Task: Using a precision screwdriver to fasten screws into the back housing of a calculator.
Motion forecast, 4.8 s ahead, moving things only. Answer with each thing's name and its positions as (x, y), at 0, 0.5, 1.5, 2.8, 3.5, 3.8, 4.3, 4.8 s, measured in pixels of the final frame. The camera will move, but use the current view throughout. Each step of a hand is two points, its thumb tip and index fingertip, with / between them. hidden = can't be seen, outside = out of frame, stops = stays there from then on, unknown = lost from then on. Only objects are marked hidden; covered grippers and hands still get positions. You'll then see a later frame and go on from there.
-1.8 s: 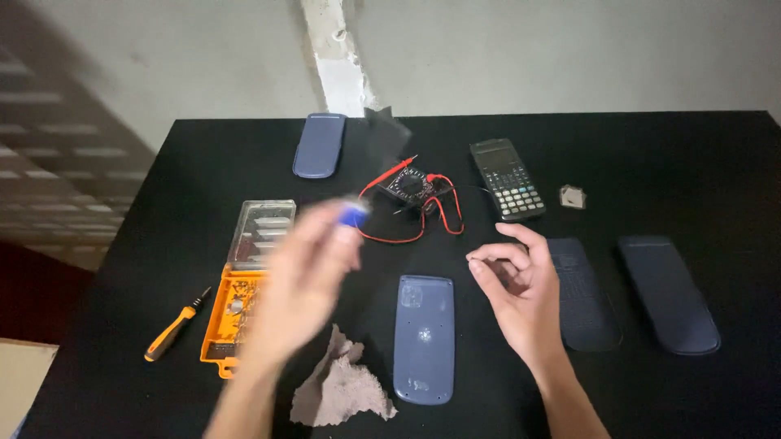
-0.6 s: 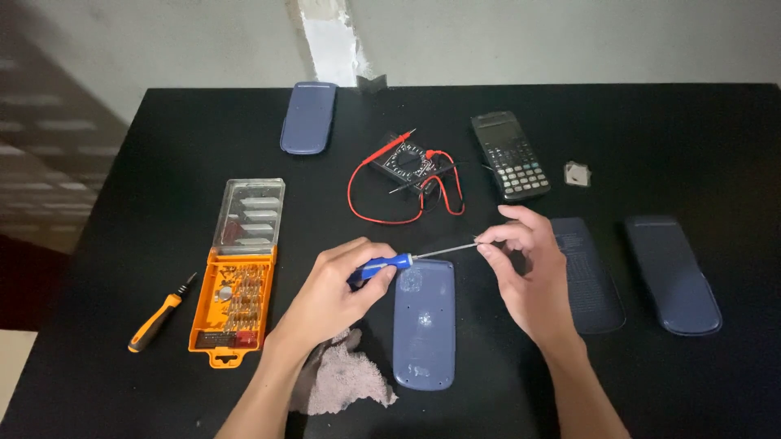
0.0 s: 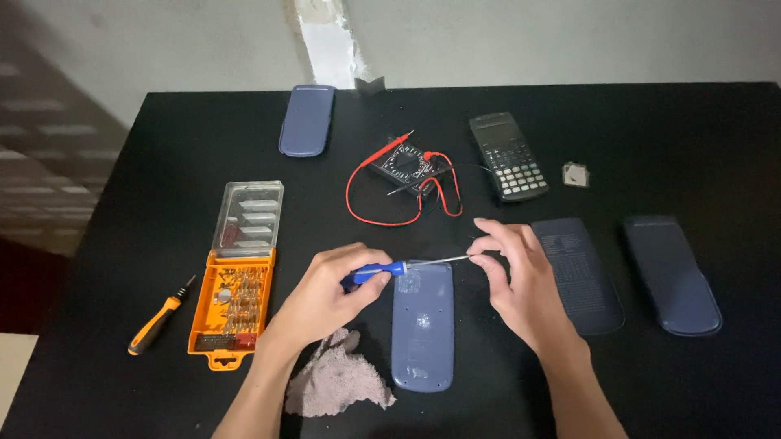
blue-handled screwdriver: (394, 268) (394, 269) (330, 171) (400, 206) (403, 207) (403, 209) (403, 219) (400, 234)
left hand: (385, 279)/(400, 268) (385, 279)/(399, 267) (349, 163)/(320, 163) (423, 204)/(403, 202) (427, 211)/(406, 205) (425, 211)/(405, 206) (419, 229)/(411, 208) (419, 215)/(390, 211)
right hand: (476, 254)/(472, 225) (472, 260)/(469, 219) (404, 205)/(396, 185) (399, 250)/(393, 241) (400, 251)/(395, 247) (400, 252)/(396, 248) (400, 253)/(392, 247) (399, 252)/(398, 252)

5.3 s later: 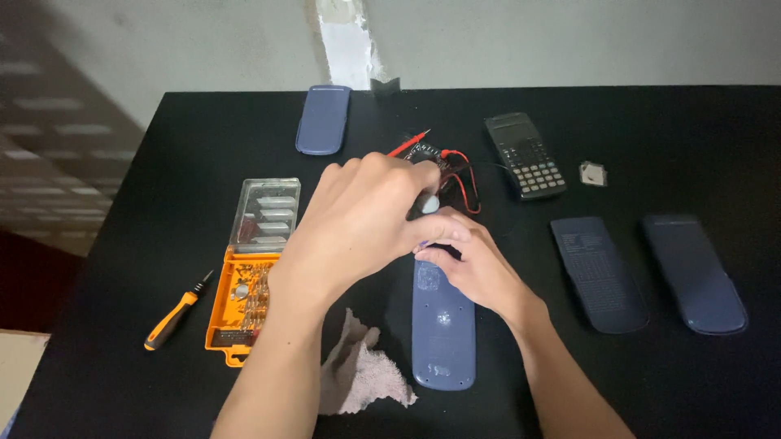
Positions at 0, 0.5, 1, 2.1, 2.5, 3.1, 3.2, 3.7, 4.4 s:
left hand: (449, 219)/(416, 205) (432, 231)/(432, 231) (447, 220)/(401, 212) (439, 222)/(427, 222) (448, 223)/(424, 201) (435, 228)/(439, 232) (443, 233)/(439, 225) (428, 220)/(426, 222) (431, 217)/(427, 211)

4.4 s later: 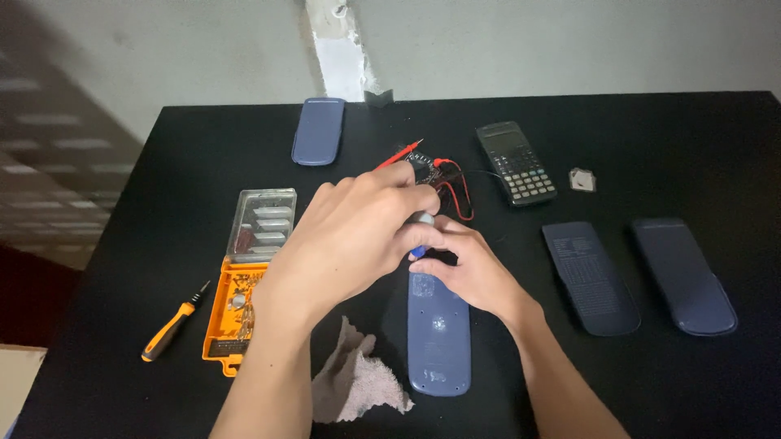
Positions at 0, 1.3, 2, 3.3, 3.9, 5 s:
left hand: (422, 224)/(419, 218) (431, 233)/(432, 241) (415, 225)/(419, 228) (420, 224)/(414, 236) (430, 225)/(409, 219) (431, 218)/(407, 221)

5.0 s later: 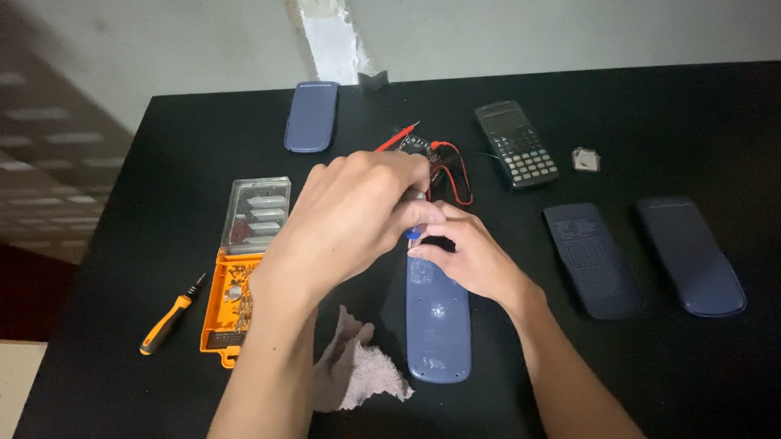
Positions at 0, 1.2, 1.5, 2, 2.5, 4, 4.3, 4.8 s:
left hand: (425, 204)/(401, 207) (423, 197)/(407, 209) (445, 193)/(386, 192) (432, 207)/(400, 200) (406, 201)/(389, 206) (416, 199)/(406, 208) (399, 207)/(404, 213) (408, 201)/(388, 218)

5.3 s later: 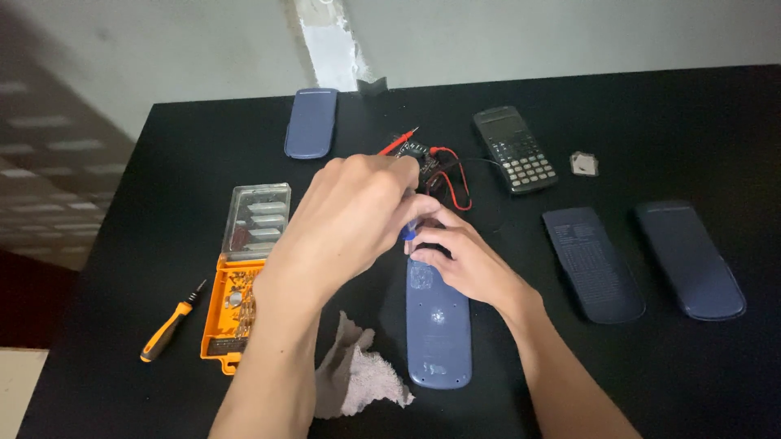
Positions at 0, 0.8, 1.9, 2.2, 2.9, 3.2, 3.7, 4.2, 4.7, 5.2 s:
left hand: (413, 192)/(389, 205) (397, 206)/(395, 222) (426, 199)/(390, 209) (421, 208)/(395, 203) (380, 199)/(382, 214) (368, 203)/(376, 217) (357, 206)/(391, 212) (422, 211)/(403, 195) (421, 194)/(397, 211) (403, 200)/(403, 199)

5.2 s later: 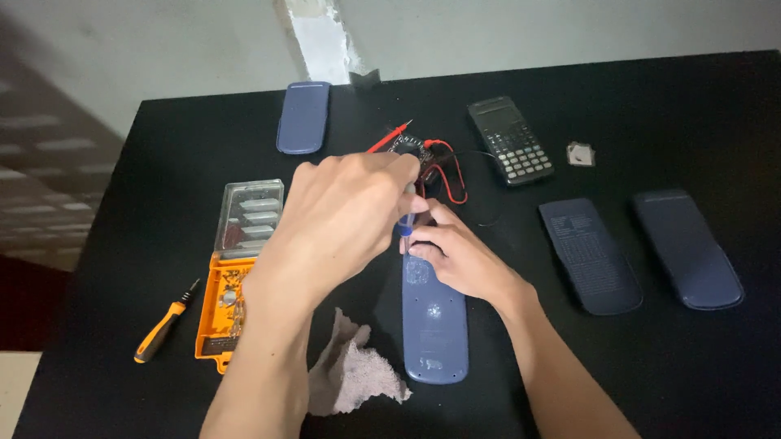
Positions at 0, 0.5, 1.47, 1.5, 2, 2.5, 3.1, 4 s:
blue-handled screwdriver: (405, 227) (401, 226) (403, 227) (402, 226) (402, 227) (394, 222) (148, 64) (100, 125)
left hand: (396, 195)/(396, 194) (368, 199)/(381, 209) (379, 198)/(386, 195) (379, 198)/(386, 195) (373, 204)/(386, 211) (393, 205)/(380, 204) (41, 67)/(78, 79) (45, 154)/(70, 166)
right hand: (413, 250)/(402, 256) (413, 249)/(405, 257) (412, 251)/(404, 258) (411, 252)/(405, 258) (411, 253)/(402, 257) (413, 250)/(405, 255) (372, 390)/(344, 370) (306, 285)/(287, 270)

